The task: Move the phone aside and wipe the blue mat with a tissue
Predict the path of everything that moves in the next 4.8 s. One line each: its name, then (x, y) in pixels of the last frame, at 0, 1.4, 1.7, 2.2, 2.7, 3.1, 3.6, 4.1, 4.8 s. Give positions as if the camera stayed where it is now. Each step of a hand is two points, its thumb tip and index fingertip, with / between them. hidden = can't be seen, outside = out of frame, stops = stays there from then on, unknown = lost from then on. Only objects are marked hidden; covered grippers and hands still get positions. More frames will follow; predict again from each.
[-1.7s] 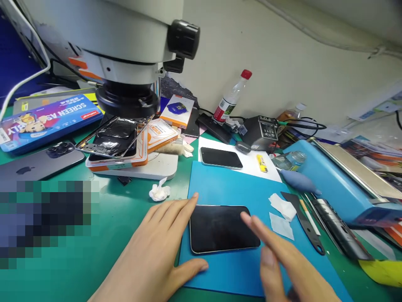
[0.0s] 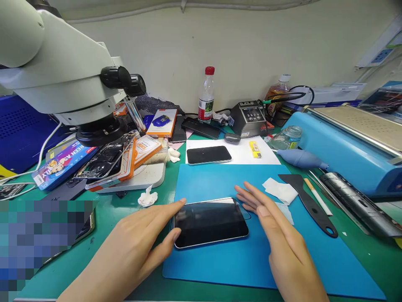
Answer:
black-screen smartphone with silver edge: (210, 222) (212, 189) stops
small white square wipe: (286, 212) (286, 212) (286, 212) (286, 212) (286, 212) (286, 212) (274, 211) (219, 223) (204, 222)
clear screen protector with black border: (212, 221) (212, 239) (214, 233) (211, 241) (211, 244) (222, 245) (224, 242) (216, 235) (216, 235)
left hand: (176, 229)/(187, 203) (184, 204)/(189, 216) (191, 201)/(196, 213) (196, 212)/(195, 210) (185, 273)/(185, 201) (190, 260)/(194, 213) (193, 252)/(196, 212) (193, 258)/(191, 203) (193, 252)/(189, 195)
right hand: (258, 204)/(243, 184) (223, 192)/(222, 164) (244, 230)/(241, 191) (245, 224)/(238, 196) (288, 213)/(275, 193) (349, 243)/(331, 223) (289, 210)/(291, 201) (234, 240)/(221, 212) (208, 266)/(183, 246)

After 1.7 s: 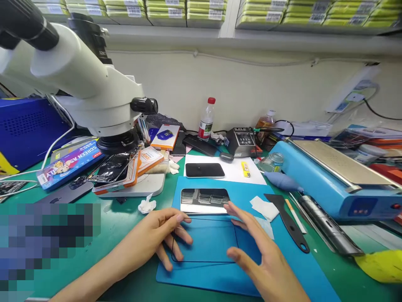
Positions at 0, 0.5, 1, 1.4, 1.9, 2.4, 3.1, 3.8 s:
small white square wipe: (266, 226) (266, 226) (266, 226) (266, 226) (257, 226) (208, 231) (193, 230) (193, 235)
clear screen protector with black border: (205, 240) (202, 247) (202, 249) (211, 252) (212, 250) (207, 243) stops
left hand: (188, 209)/(190, 222) (191, 220)/(189, 220) (177, 275)/(181, 211) (181, 266)/(188, 222) (184, 259)/(190, 221) (184, 266)/(187, 213) (184, 259)/(186, 204) (185, 262)/(183, 205)
right hand: (230, 238)/(230, 205) (231, 233)/(227, 209) (265, 225)/(256, 208) (309, 252)/(299, 237) (267, 223)/(271, 217) (221, 245)/(213, 220) (198, 269)/(177, 249) (195, 232)/(192, 232)

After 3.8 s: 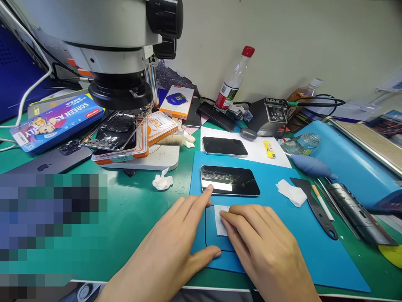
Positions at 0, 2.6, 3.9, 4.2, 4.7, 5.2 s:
small white square wipe: (222, 220) (220, 219) (205, 233) (208, 212) (205, 232) (209, 235)
left hand: (213, 246)/(215, 188) (195, 263)/(195, 247) (209, 236)/(213, 192) (209, 243)/(214, 192) (210, 241)/(214, 192) (212, 239)/(213, 190)
right hand: (229, 220)/(224, 218) (227, 214)/(223, 218) (219, 240)/(208, 237) (218, 213)/(212, 215) (220, 238)/(210, 236) (222, 245)/(210, 241)

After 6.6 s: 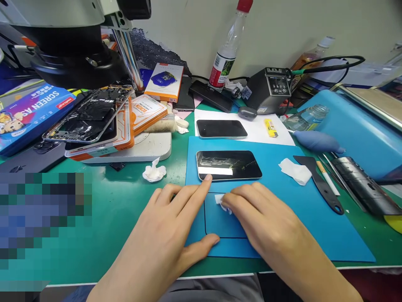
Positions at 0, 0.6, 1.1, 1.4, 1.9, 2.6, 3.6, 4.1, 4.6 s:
small white square wipe: (222, 202) (231, 200) (234, 206) (227, 218) (246, 198) (257, 208) (238, 236) (249, 221) (264, 204)
right hand: (233, 207)/(224, 206) (242, 205)/(232, 204) (248, 214)/(235, 207) (242, 227)/(227, 218) (259, 206)/(247, 200) (274, 219)/(257, 206) (263, 256)/(241, 230) (267, 234)/(249, 222) (281, 210)/(261, 204)

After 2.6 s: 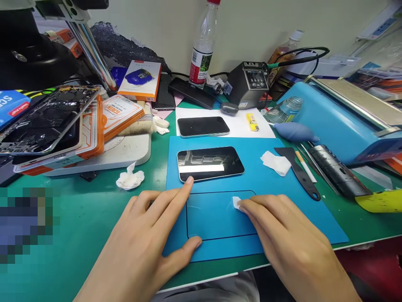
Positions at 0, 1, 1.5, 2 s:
small white square wipe: (237, 203) (219, 236) (229, 219) (245, 199)
right hand: (253, 213)/(238, 202) (242, 253)/(221, 229) (246, 230)/(230, 219) (260, 203)/(242, 198)

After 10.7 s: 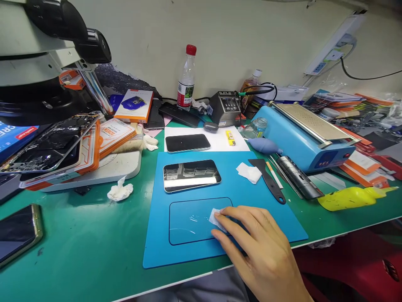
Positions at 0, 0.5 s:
right hand: (222, 224)/(214, 217) (223, 215)/(214, 214)

